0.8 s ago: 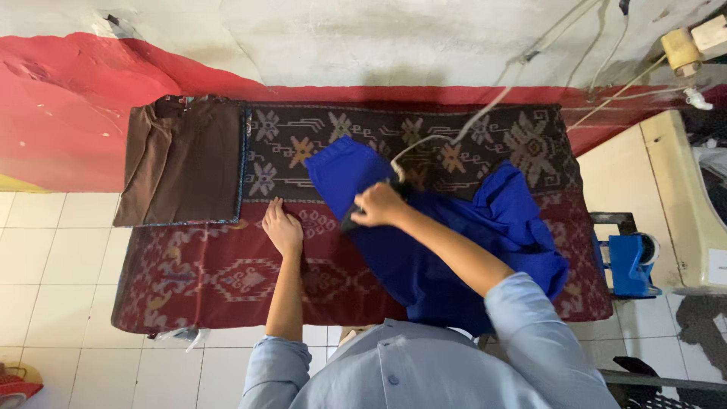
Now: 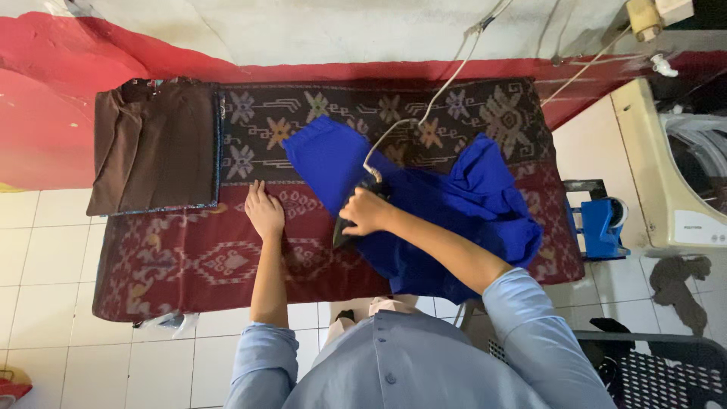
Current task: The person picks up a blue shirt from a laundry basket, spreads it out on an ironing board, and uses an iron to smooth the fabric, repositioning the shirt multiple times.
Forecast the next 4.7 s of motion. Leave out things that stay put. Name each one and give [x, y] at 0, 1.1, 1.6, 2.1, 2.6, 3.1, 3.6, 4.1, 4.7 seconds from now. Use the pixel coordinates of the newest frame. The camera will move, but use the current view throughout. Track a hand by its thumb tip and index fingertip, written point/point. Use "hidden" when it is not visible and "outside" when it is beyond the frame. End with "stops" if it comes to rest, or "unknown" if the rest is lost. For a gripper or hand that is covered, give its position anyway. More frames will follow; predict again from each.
black corded iron: [359, 212] [377, 252] [388, 149] [416, 106] [412, 112] stops
bright blue shirt: [426, 218] [426, 218] [426, 218] [426, 218] [426, 218] [426, 216] [419, 213] [420, 216] [457, 223]
left hand: [270, 185]/[258, 169] [291, 215]/[283, 200] [313, 192]/[316, 181] [316, 189]/[319, 186] [323, 192]/[328, 192] [332, 215]/[338, 203] [340, 214]/[341, 200] [349, 223]/[345, 199] [339, 210]/[342, 199]
right hand: [340, 235]/[351, 216] [370, 261]/[379, 258] [356, 159]/[374, 155] [447, 90]/[436, 90] [445, 112]/[438, 112] [373, 203]/[381, 186] [389, 256]/[388, 220] [413, 250]/[414, 236] [505, 211]/[505, 195]

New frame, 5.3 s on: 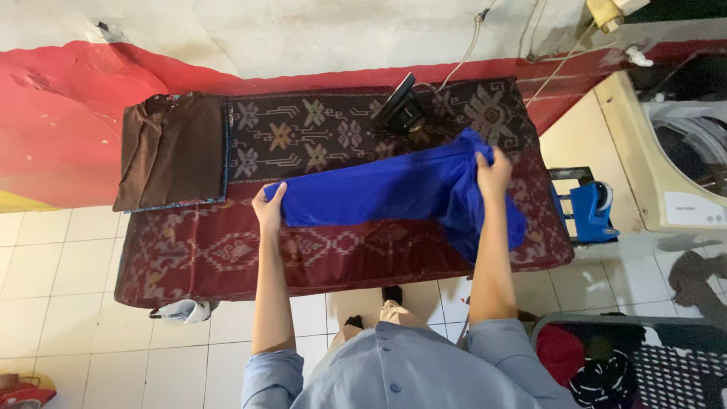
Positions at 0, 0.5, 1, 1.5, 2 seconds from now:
bright blue shirt: [415, 191] [429, 203] [444, 239] [476, 238] [447, 204]
left hand: [286, 174]/[285, 175] [318, 188]/[317, 187] [350, 194]/[353, 188] [346, 183]/[350, 183] [302, 165]/[306, 165]
right hand: [472, 144]/[485, 135] [454, 193]/[462, 176] [506, 267]/[502, 242] [582, 245]/[588, 220] [523, 154]/[533, 152]

